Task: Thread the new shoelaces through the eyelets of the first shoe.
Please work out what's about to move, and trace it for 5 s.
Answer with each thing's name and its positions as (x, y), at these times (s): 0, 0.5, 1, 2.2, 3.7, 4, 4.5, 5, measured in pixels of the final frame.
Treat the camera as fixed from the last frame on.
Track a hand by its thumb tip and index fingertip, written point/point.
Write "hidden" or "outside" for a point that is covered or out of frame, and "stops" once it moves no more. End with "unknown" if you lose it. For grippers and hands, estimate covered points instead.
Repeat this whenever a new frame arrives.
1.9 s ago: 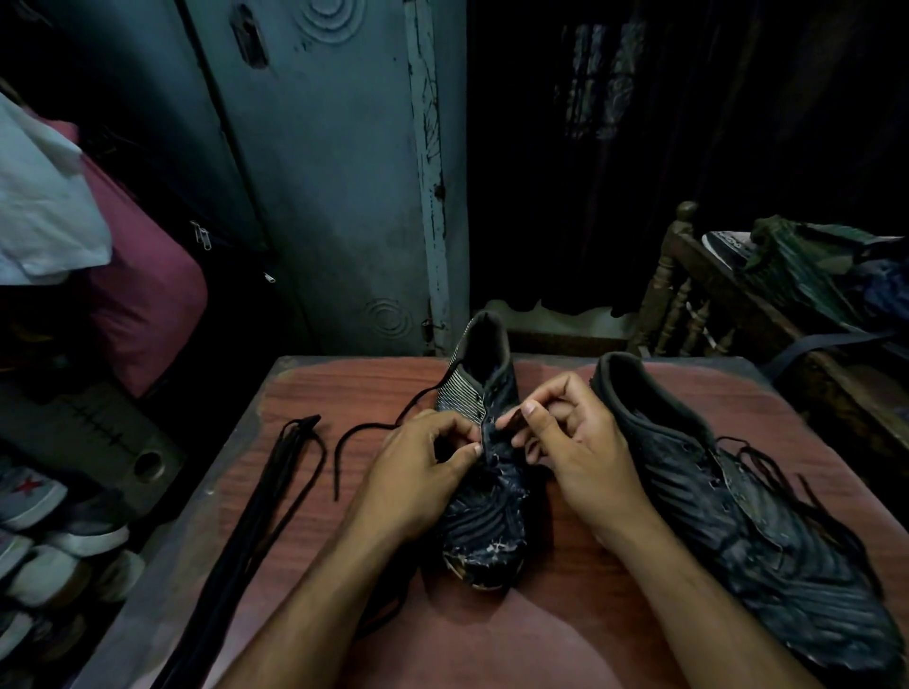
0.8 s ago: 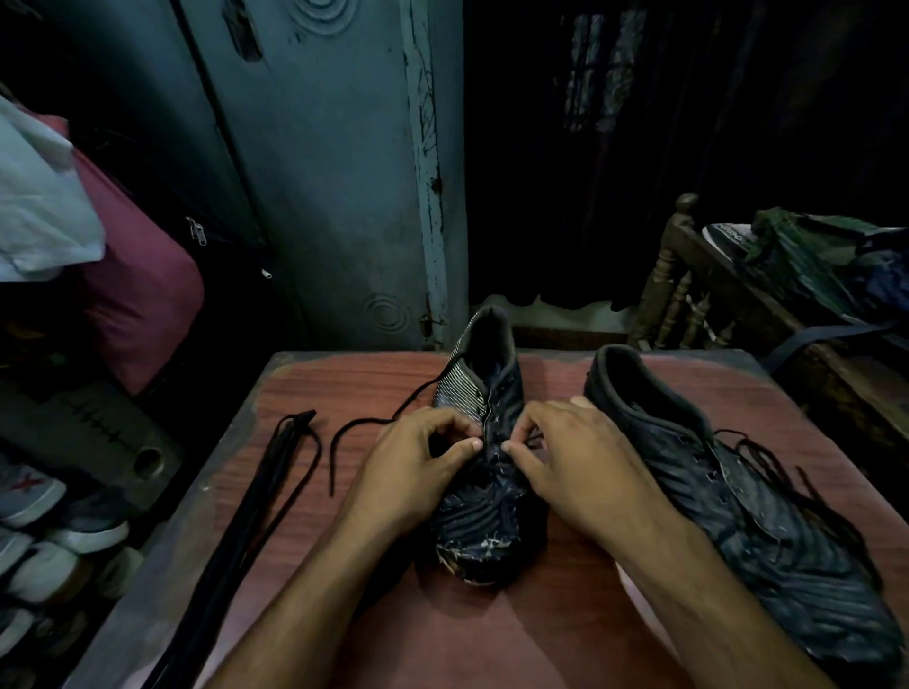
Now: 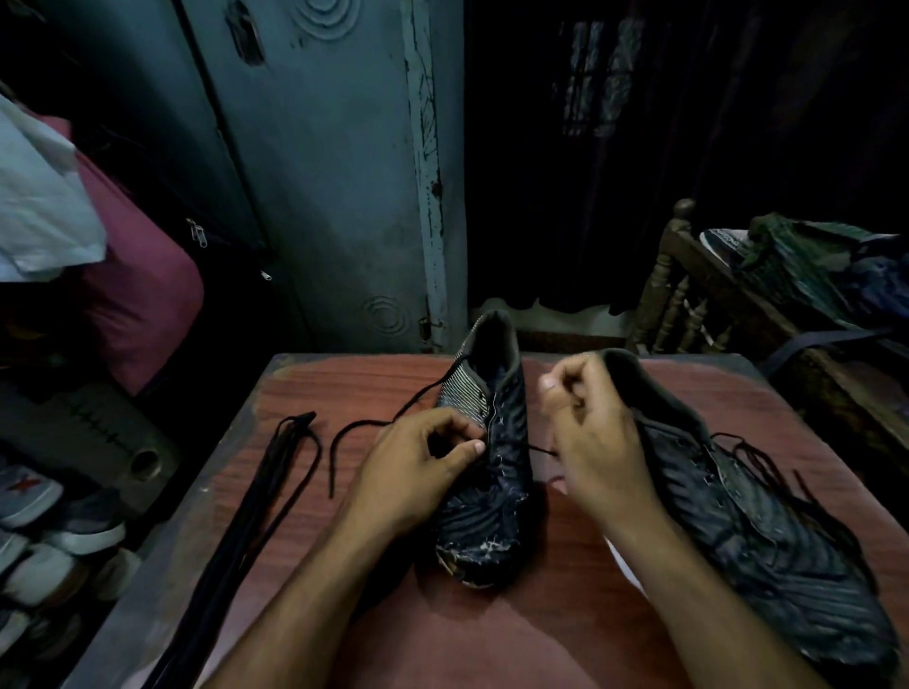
worn black shoe with striped side panel: (491, 457) (501, 456) (500, 454) (506, 476) (495, 476) (496, 476) (483, 471) (483, 469)
single black shoelace: (531, 448) (511, 445) (521, 428) (503, 448) (497, 446) (495, 449) (497, 457) (464, 411)
left hand: (479, 444)/(480, 438) (495, 475)/(484, 441) (494, 471)/(478, 439) (503, 492)/(505, 428) (490, 461)/(481, 443) (490, 461)/(477, 458) (437, 408)/(424, 353) (450, 417)/(460, 413)
right hand: (543, 378)/(551, 392) (523, 434)/(511, 416) (530, 411)/(532, 413) (503, 451)/(513, 439) (506, 448)/(505, 445) (511, 448)/(511, 446) (511, 444)/(512, 446) (501, 445)/(502, 448)

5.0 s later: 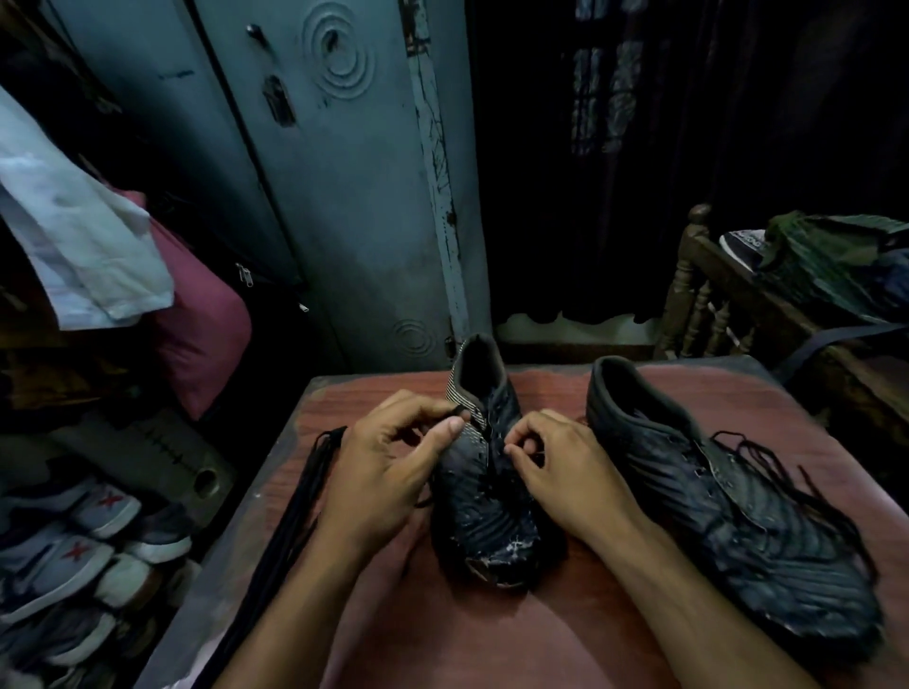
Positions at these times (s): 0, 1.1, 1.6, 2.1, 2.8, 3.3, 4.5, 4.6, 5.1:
worn black shoe with striped side panel: (489, 469) (504, 482) (504, 482) (504, 482) (488, 477) (489, 484) (490, 487) (491, 485) (497, 484)
single black shoelace: (466, 416) (462, 479) (489, 408) (474, 442) (502, 452) (500, 458) (490, 463) stops
left hand: (454, 422)/(462, 418) (404, 497)/(421, 501) (427, 447)/(461, 443) (451, 452)/(453, 387) (461, 470)/(474, 380) (464, 462)/(446, 431) (465, 461)/(450, 428) (469, 460)/(455, 420) (485, 475)/(479, 450)
right hand: (508, 448)/(508, 451) (552, 414)/(530, 380) (537, 390)/(538, 396) (478, 463)/(468, 415) (498, 454)/(492, 447) (498, 466)/(495, 463) (485, 469)/(477, 469) (490, 470)/(478, 469) (497, 469)/(483, 465)

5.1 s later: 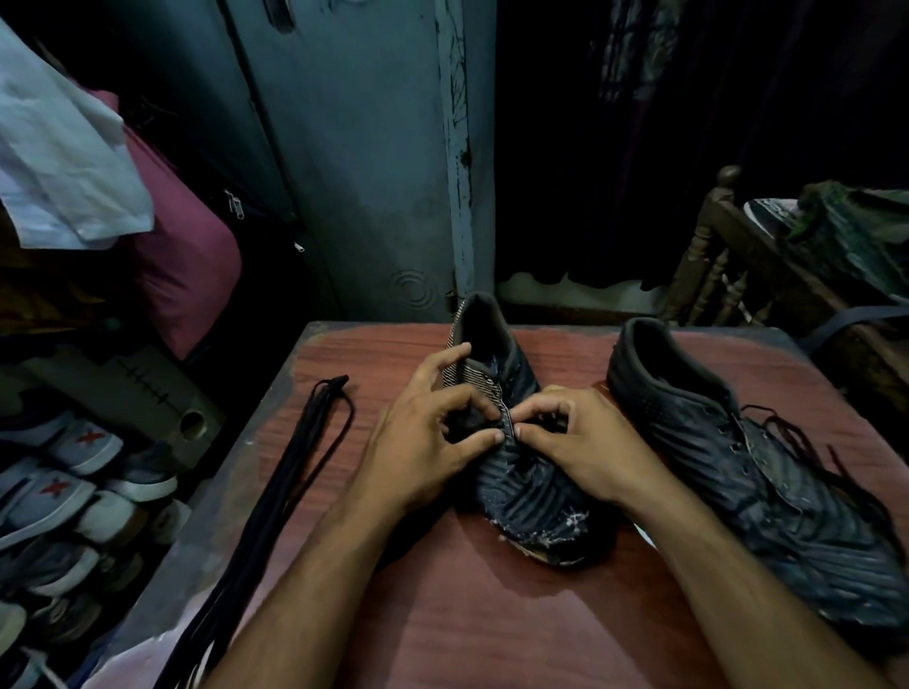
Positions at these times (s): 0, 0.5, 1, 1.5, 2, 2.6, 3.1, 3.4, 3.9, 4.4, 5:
worn black shoe with striped side panel: (514, 446) (511, 429) (517, 423) (518, 424) (521, 425) (524, 425) (522, 427) (518, 426) (517, 428) (511, 414) (512, 411)
single black shoelace: (504, 425) (477, 404) (469, 416) (483, 403) (483, 404) (471, 419) (462, 400) (462, 415) (459, 402) (449, 391) (448, 392)
left hand: (501, 436)/(497, 410) (479, 400)/(473, 401) (447, 394)/(456, 378) (478, 397)/(467, 408) (503, 416)/(497, 388) (456, 381)/(454, 386) (473, 396)/(472, 400) (453, 380)/(452, 384) (478, 405)/(479, 408) (463, 386)/(461, 393) (461, 386)/(467, 393)
right hand: (513, 430)/(499, 426) (520, 421)/(517, 399) (513, 433)/(517, 377) (518, 438)/(522, 371) (529, 414)/(525, 377) (570, 388)/(546, 366) (576, 392)/(545, 368) (569, 393)/(541, 375) (544, 405)/(543, 379) (558, 392)/(555, 375) (563, 388)/(561, 374)

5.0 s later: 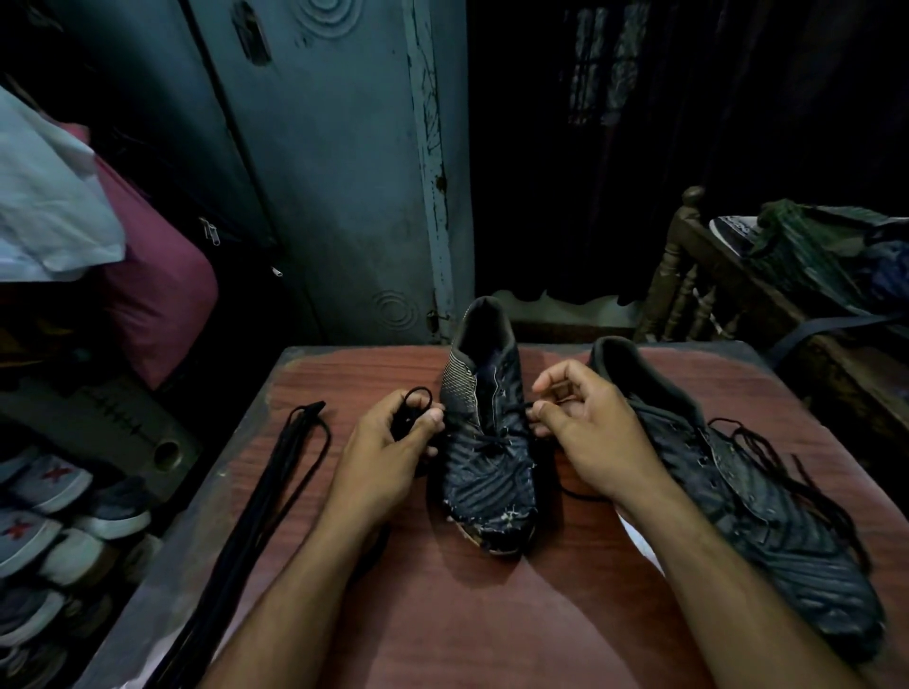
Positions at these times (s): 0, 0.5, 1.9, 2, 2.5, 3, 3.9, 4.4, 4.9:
worn black shoe with striped side panel: (487, 433) (493, 433) (486, 451) (486, 451) (486, 451) (478, 449) (486, 445) (492, 450) (502, 454)
single black shoelace: (423, 416) (428, 476) (496, 361) (461, 440) (437, 463) (534, 413) (550, 434) stops
left hand: (436, 410)/(442, 416) (408, 470)/(410, 471) (480, 358)/(490, 304) (459, 363)/(466, 317) (385, 494)/(401, 457) (457, 409)/(462, 372) (481, 432)/(484, 417) (481, 433)/(487, 412) (491, 435)/(499, 408)
right hand: (537, 408)/(533, 395) (533, 408)/(530, 397) (534, 364)/(537, 347) (558, 355)/(527, 368) (573, 350)/(530, 347) (529, 371)/(496, 379) (510, 408)/(506, 398) (508, 412)/(516, 406) (509, 412)/(519, 407)

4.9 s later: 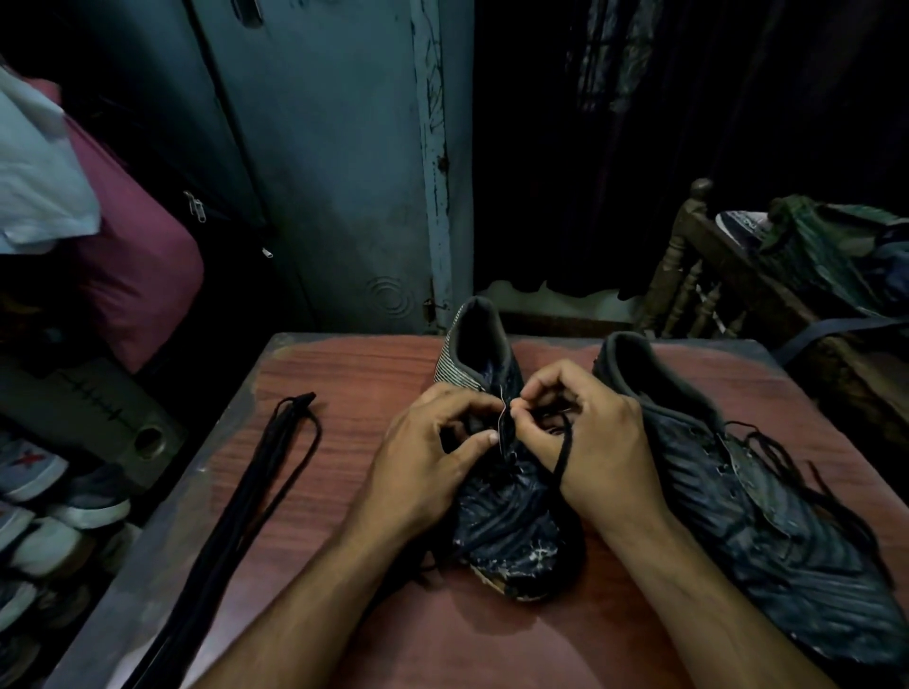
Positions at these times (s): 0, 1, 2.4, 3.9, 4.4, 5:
worn black shoe with striped side panel: (506, 455) (503, 465) (492, 462) (497, 462) (492, 463) (487, 461)
single black shoelace: (562, 438) (556, 437) (477, 434) (518, 427) (507, 435) (450, 398)
left hand: (494, 433)/(504, 405) (495, 425)/(497, 416) (465, 455)/(469, 425) (468, 425)/(485, 419) (456, 396)/(449, 393) (373, 369)/(397, 370)
right hand: (515, 409)/(527, 405) (505, 417)/(518, 411) (504, 437)/(494, 427) (510, 412)/(531, 421) (510, 430)/(521, 428) (501, 441)/(508, 425)

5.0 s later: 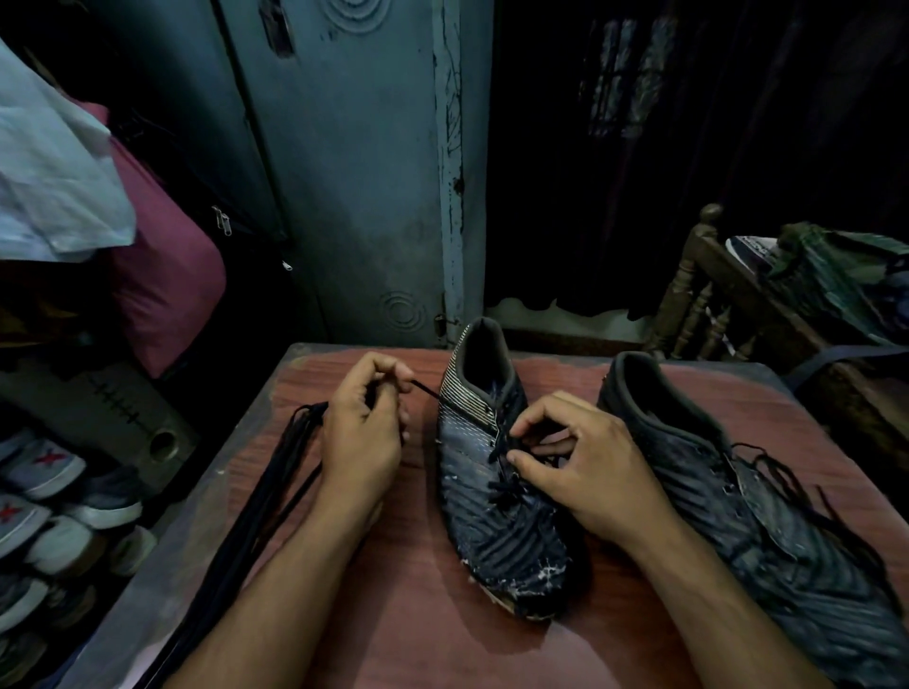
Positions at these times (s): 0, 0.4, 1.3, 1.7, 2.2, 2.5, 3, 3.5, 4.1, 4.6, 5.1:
worn black shoe with striped side panel: (497, 475) (493, 474) (468, 512) (475, 508) (475, 501) (472, 502) (460, 509) (446, 516) (438, 524) (427, 530) (427, 530)
single black shoelace: (462, 412) (455, 417) (480, 462) (481, 467) (482, 464) (479, 471) (479, 471) (568, 617) (413, 462) (325, 452) (429, 385)
left hand: (389, 382)/(412, 383) (447, 395)/(464, 387) (437, 386)/(448, 389) (461, 405)/(472, 397) (445, 424)/(482, 395) (438, 438)/(468, 417) (437, 432)/(471, 387) (452, 430)/(447, 401) (457, 425)/(441, 398) (319, 323)/(335, 394) (413, 376)/(429, 365)
right hand: (511, 456)/(518, 440) (499, 455)/(498, 376) (469, 475)/(497, 420) (496, 465)/(505, 413) (497, 459)/(509, 409) (502, 451)/(519, 412) (509, 457)/(520, 409) (489, 484)/(534, 544) (330, 342)/(297, 369) (348, 383)/(303, 398) (437, 384)/(428, 379)

